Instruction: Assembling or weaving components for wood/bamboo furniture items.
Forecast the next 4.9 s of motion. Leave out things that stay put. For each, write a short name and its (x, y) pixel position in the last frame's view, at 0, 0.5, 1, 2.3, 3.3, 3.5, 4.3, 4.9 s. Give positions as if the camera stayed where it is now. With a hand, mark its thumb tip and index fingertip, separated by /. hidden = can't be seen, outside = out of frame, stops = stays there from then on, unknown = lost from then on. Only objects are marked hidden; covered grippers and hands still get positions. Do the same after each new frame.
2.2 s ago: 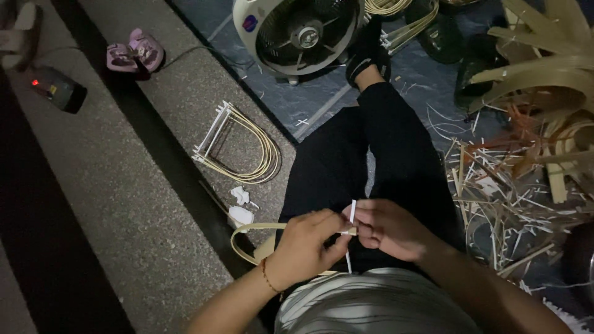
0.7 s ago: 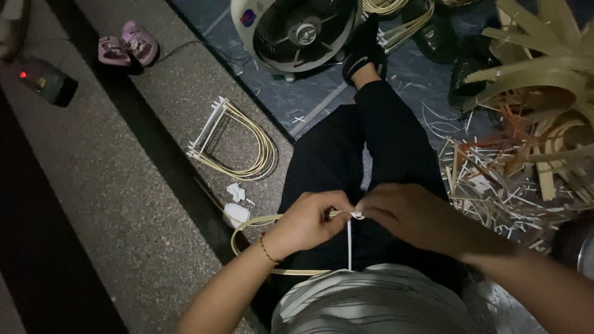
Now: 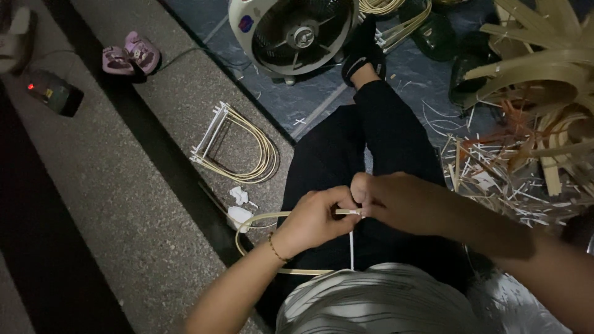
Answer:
left hand: (357, 222)/(353, 212) (354, 218)/(346, 211) (354, 218)/(345, 211) (357, 225)/(347, 217) (354, 223)/(341, 216) (354, 225)/(341, 217) (342, 222)/(347, 211) (339, 212)/(353, 200)
right hand: (364, 212)/(366, 200) (370, 219)/(360, 208) (367, 213)/(363, 209) (368, 216)/(365, 212) (366, 222)/(358, 218) (365, 223)/(357, 220) (366, 221)/(355, 216) (368, 209)/(357, 196)

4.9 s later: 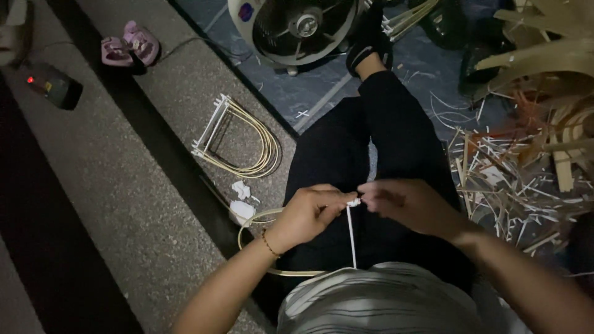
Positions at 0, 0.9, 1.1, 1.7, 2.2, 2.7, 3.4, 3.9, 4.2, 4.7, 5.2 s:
left hand: (342, 207)/(357, 196) (352, 213)/(346, 207) (350, 226)/(343, 221) (340, 217)/(350, 214) (336, 205)/(347, 193) (341, 204)/(351, 192) (338, 194)/(346, 185) (338, 192)/(345, 181) (332, 191)/(340, 182) (335, 195)/(343, 184) (337, 202)/(345, 192)
right hand: (372, 204)/(361, 192) (362, 204)/(353, 203) (363, 216)/(354, 213) (362, 214)/(352, 207) (344, 206)/(341, 211) (350, 203)/(345, 205) (350, 194)/(342, 198) (341, 205)/(339, 205) (349, 192)/(343, 193) (348, 193)/(340, 199) (356, 201)/(354, 204)

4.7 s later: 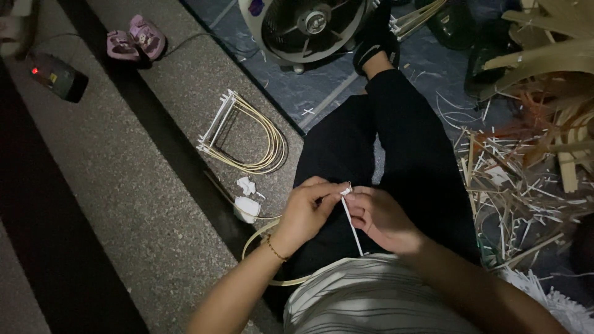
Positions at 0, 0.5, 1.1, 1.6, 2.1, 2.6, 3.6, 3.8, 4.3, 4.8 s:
U-shaped bamboo frame with white crossbar: (301, 240) (302, 243) (299, 241) (299, 241) (298, 241) (292, 241) (340, 178) (333, 184) (241, 146) (230, 159)
long curved bamboo strip: (237, 208) (237, 208) (237, 208) (237, 208) (237, 208) (237, 208) (237, 208) (237, 208) (237, 208) (249, 218)
left hand: (338, 196)/(346, 185) (340, 203)/(349, 193) (336, 202)/(344, 195) (332, 201)/(339, 193) (332, 200)/(339, 193) (315, 192)/(319, 183) (289, 151)/(299, 138) (276, 167)/(271, 151) (229, 163)/(220, 155) (291, 209)/(289, 205)
right hand: (351, 194)/(343, 199) (359, 202)/(356, 204) (346, 204)/(345, 209) (342, 203)/(334, 201) (344, 200)/(338, 205) (371, 184)/(361, 188) (395, 142)/(377, 152) (383, 141)/(367, 149) (378, 137)/(382, 123) (395, 157)/(394, 150)

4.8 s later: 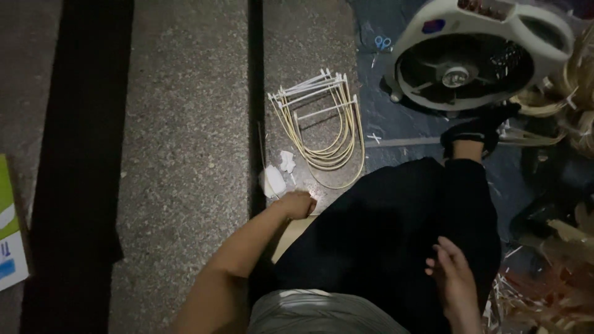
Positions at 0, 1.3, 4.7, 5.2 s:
long curved bamboo strip: (275, 193) (281, 200) hidden outside
left hand: (308, 213)/(309, 208) (314, 211)/(310, 208) (324, 195)/(330, 183) (412, 226)/(423, 214)
right hand: (443, 250)/(441, 241) (446, 261)/(437, 255) (477, 293)/(474, 292) (590, 326)/(567, 303)

